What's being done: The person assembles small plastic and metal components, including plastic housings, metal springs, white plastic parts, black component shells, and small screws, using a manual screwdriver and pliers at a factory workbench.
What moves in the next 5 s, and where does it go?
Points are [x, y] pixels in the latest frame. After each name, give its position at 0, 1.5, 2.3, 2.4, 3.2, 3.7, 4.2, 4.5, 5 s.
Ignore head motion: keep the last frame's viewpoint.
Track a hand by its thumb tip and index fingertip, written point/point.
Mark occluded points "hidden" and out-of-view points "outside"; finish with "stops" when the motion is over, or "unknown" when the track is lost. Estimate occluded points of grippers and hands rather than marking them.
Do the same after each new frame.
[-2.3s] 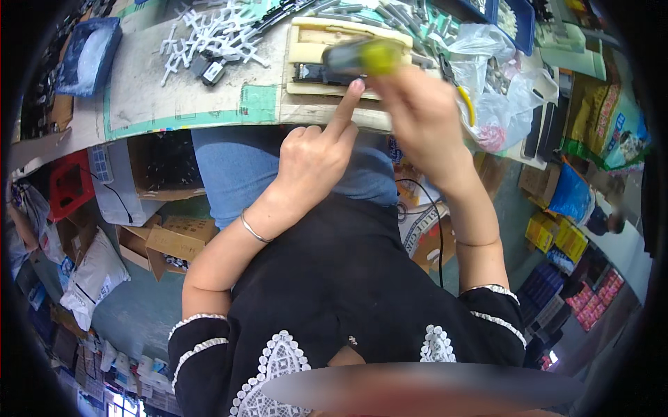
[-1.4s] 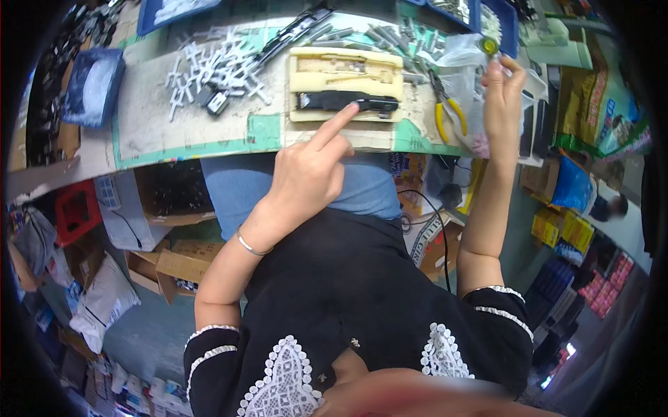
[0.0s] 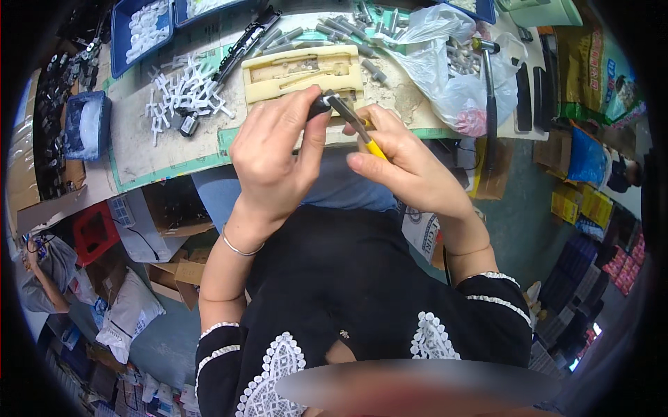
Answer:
yellow-handled pliers: [360, 130] [416, 71] stops
black plastic housing assembly: [318, 105] [262, 155] hidden hidden hidden hidden hidden hidden hidden
black plastic housing shell: [245, 45] [245, 45] [238, 49] [238, 54] [300, 100] [293, 107] [296, 103] [297, 106] [300, 101]
white plastic cross piece with square end: hidden hidden hidden hidden [198, 126] [238, 116] [279, 105] [275, 109] [268, 106]
left hand: [320, 114]/[316, 88] [196, 107]/[226, 91] [162, 190]/[167, 194] [170, 187]/[162, 190] [211, 126]/[201, 118] [236, 116]/[242, 103] [276, 118]/[271, 104] [265, 128]/[271, 113] outside
right hand: [349, 166]/[366, 164] [315, 206]/[301, 181] [249, 67]/[237, 60] [249, 63]/[242, 59] [321, 125]/[306, 107] [334, 120]/[319, 107] [332, 120]/[317, 107] [329, 126]/[316, 112] outside

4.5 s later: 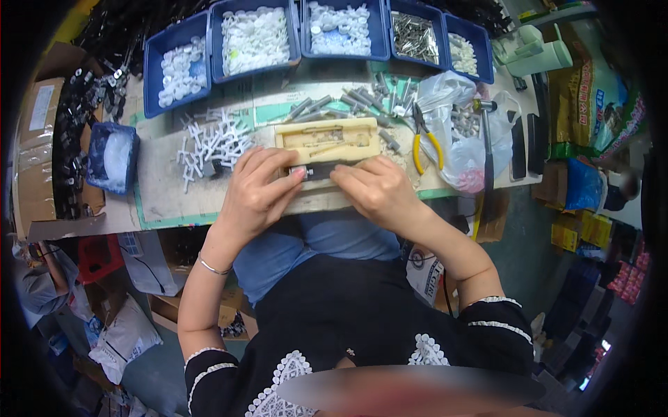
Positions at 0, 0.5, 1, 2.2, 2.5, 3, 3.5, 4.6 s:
small white plastic gear: hidden hidden hidden [322, 153] [327, 180] [316, 171] hidden [315, 170]
thin metal pin: hidden hidden hidden [333, 150] [334, 173] hidden hidden hidden
left hand: [293, 187]/[300, 176] [349, 51]/[347, 43] [355, 30]/[355, 26] [307, 153]/[307, 143] [321, 186]/[302, 179] [307, 192]/[306, 181] [333, 188]/[322, 182] [213, 43]/[215, 41]
right hand: [349, 188]/[339, 176] [413, 39]/[419, 33] [404, 36]/[403, 32] [341, 155]/[364, 157] [342, 178]/[348, 167] [329, 167]/[329, 161] [414, 33]/[419, 24] [419, 26]/[418, 25]

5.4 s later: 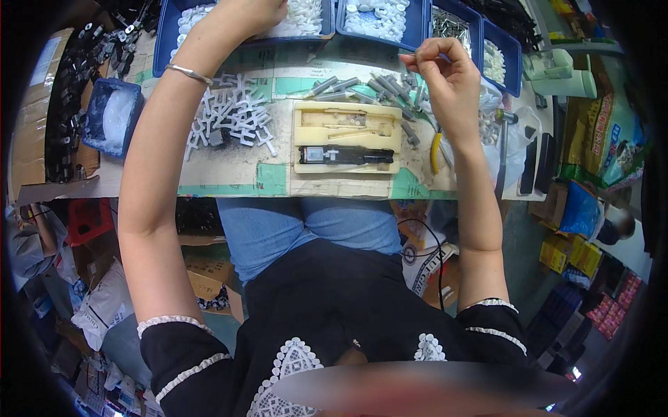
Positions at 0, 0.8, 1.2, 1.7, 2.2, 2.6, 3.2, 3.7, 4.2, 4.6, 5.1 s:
round white plastic gear: hidden hidden hidden hidden [319, 44] [349, 125] [349, 147] [340, 188] [322, 172] [319, 160] [316, 144]
thin metal pin: [407, 56] hidden hidden hidden hidden hidden [354, 151] [340, 180] [342, 157] [340, 155] hidden
left hand: [277, 3]/[275, 3] [374, 92]/[366, 81] [280, 21]/[277, 11] [275, 17]/[267, 13] [311, 43]/[311, 46] [336, 125]/[341, 122] [337, 154]/[337, 142] [328, 203]/[335, 192] [325, 189]/[327, 172] [334, 195]/[341, 165] [327, 195]/[325, 182]
right hand: [421, 54]/[419, 56] [395, 71]/[394, 64] [543, 205]/[544, 208] [478, 174]/[477, 178] [512, 168]/[509, 169] [544, 182]/[553, 193] [354, 157]/[369, 172] [350, 197]/[353, 189] [353, 164]/[352, 157] [350, 167]/[350, 159] [448, 62]/[448, 50]

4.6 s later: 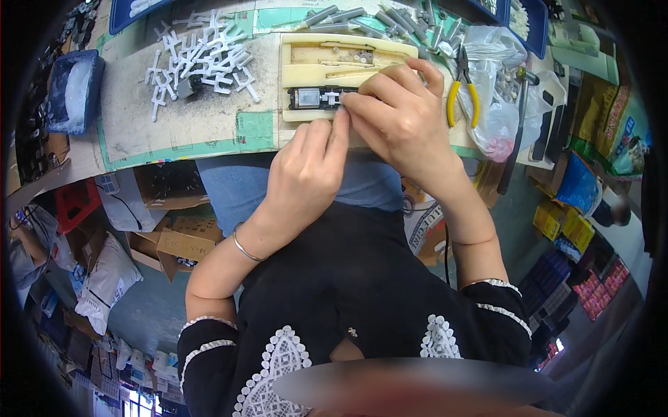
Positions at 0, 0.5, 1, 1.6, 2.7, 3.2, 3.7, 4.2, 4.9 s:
round white plastic gear: [315, 105] [311, 85] [306, 63] [363, 97] [352, 99] [351, 98] [351, 99] [351, 99] hidden
thin metal pin: hidden hidden hidden [379, 99] [356, 100] [353, 94] hidden hidden hidden
grey cylindrical damper: hidden hidden hidden hidden hidden hidden [448, 41] [433, 25] [433, 13]
left hand: [333, 147]/[342, 111] [325, 148]/[323, 131] [300, 74]/[298, 59] [338, 83]/[366, 86] [337, 131]/[338, 104] [347, 140]/[354, 113] [253, 100]/[249, 82] [239, 94]/[238, 61] [70, 107]/[73, 102]
right hand: [353, 114]/[354, 104] [476, 5]/outside outside [383, 112]/[414, 112] [369, 111]/[373, 104] [375, 108]/[375, 96] [443, 46]/[444, 34] [439, 40]/[434, 24] [435, 32]/[446, 10]

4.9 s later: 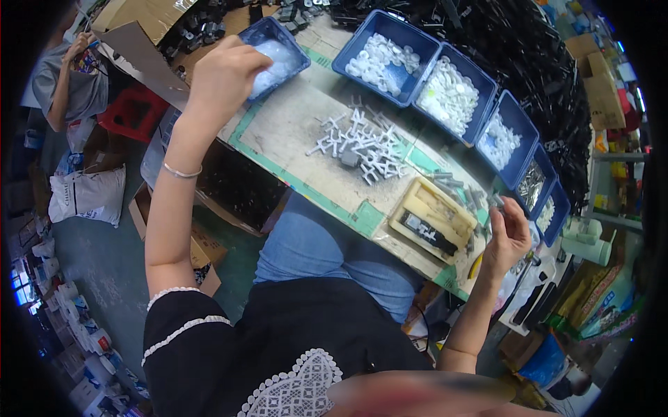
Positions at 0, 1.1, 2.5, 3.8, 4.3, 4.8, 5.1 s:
grey cylindrical damper: [497, 201] [454, 218] [467, 227] [450, 245] stops
left hand: [261, 67]/[265, 66] [411, 197]/[421, 192] [262, 60]/[265, 59] [411, 239]/[424, 233] [408, 240]/[425, 230] [408, 243]/[424, 230] [412, 74]/[420, 47]
right hand: [492, 213]/[505, 202] [444, 239]/[459, 216] [457, 243]/[471, 225] [444, 262]/[455, 250] [434, 259]/[443, 245] [443, 263]/[469, 247] [518, 409]/[564, 363]

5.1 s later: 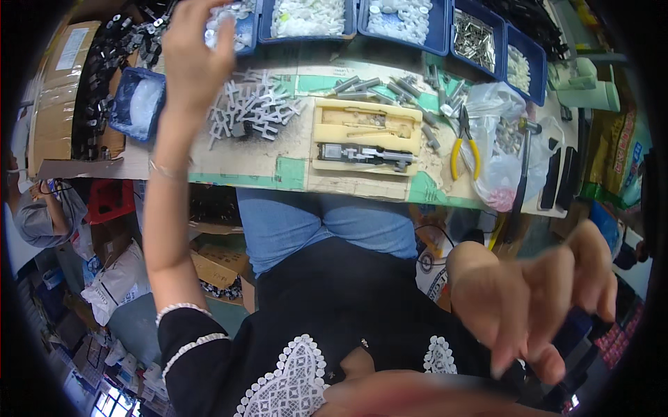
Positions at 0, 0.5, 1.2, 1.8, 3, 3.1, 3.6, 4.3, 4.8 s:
small hammer with yellow-tipped head: [524, 167] [524, 167] [529, 156] [532, 149] [441, 181] [425, 174] [398, 148] [318, 150] [526, 122]
black plastic cover shell: hidden hidden [333, 115] [368, 153] [374, 153] [374, 155] [359, 151] [347, 148] [363, 154]
left hand: [239, 23]/outside outside [328, 139]/[326, 101] [348, 165]/[356, 149] [359, 160]/[356, 157] [357, 160]/[358, 153] [352, 201]/[359, 193] [360, 202]/[363, 196] [352, 193]/[364, 183]
right hand: [530, 388]/[599, 312] [562, 252]/[543, 167] [377, 135]/[374, 107] [524, 136]/[534, 128] [416, 179]/[418, 147] [415, 179]/[413, 148] [392, 158]/[393, 145] [328, 156]/[330, 135] [528, 121]/[533, 125]

